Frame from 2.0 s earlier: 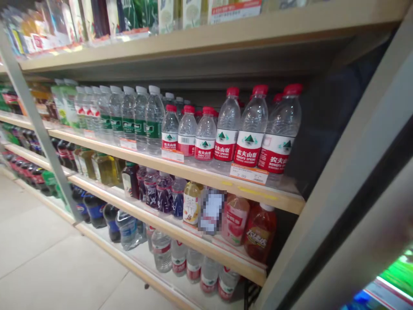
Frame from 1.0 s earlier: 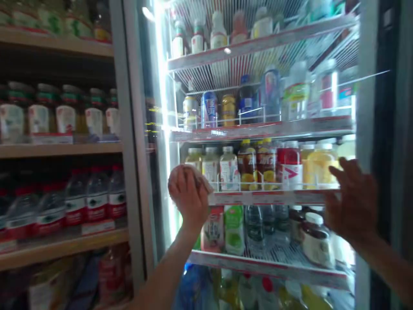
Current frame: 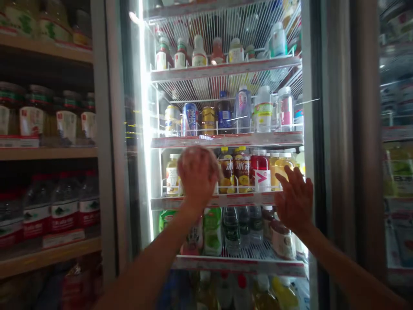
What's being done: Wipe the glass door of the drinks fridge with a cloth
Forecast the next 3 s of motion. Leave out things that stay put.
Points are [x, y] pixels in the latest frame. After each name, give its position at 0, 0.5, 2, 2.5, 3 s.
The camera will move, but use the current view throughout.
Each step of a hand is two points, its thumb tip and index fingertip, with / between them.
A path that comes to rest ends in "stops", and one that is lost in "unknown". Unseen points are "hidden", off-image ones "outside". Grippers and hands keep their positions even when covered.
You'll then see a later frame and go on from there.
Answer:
beige cleaning cloth: [199, 162] [169, 189] [181, 201] [153, 209] [168, 205]
left hand: [213, 173]/[207, 156] [184, 197]/[176, 181] [194, 210]/[193, 194] [179, 218]/[173, 202] [188, 214]/[183, 198]

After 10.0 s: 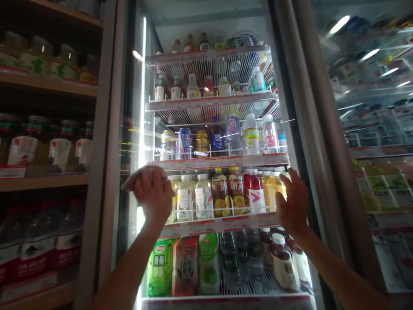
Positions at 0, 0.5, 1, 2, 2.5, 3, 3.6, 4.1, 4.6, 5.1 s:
beige cleaning cloth: [144, 177] [126, 197] [135, 206] [136, 227] [224, 208] [311, 202] [256, 229] [177, 240] outside [288, 264]
left hand: [168, 180]/[161, 168] [151, 196]/[145, 181] [161, 208]/[156, 193] [165, 235]/[163, 216] [237, 234]/[233, 209] [198, 242]/[188, 222] [158, 264]/[147, 247] [128, 308]/[124, 284] outside/[110, 283] [184, 282]/[182, 260]
right hand: [278, 194]/[281, 176] [278, 196]/[280, 178] [278, 196]/[276, 180] [284, 198]/[282, 182] [238, 236]/[235, 213] [288, 209]/[292, 191] [245, 250]/[242, 230] [175, 267]/[163, 250] outside [276, 280]/[268, 260]

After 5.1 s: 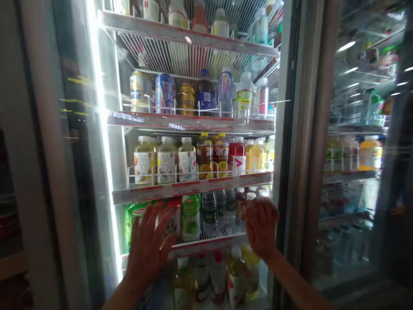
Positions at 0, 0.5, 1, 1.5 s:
beige cleaning cloth: [262, 210] [276, 184] [227, 210] [189, 247]
left hand: [171, 233]/[169, 214] [180, 233]/[181, 219] [178, 235]/[181, 220] [152, 263]/[155, 244]
right hand: [250, 223]/[248, 209] [262, 200]/[268, 185] [221, 231]/[212, 219] [190, 269]/[177, 259]

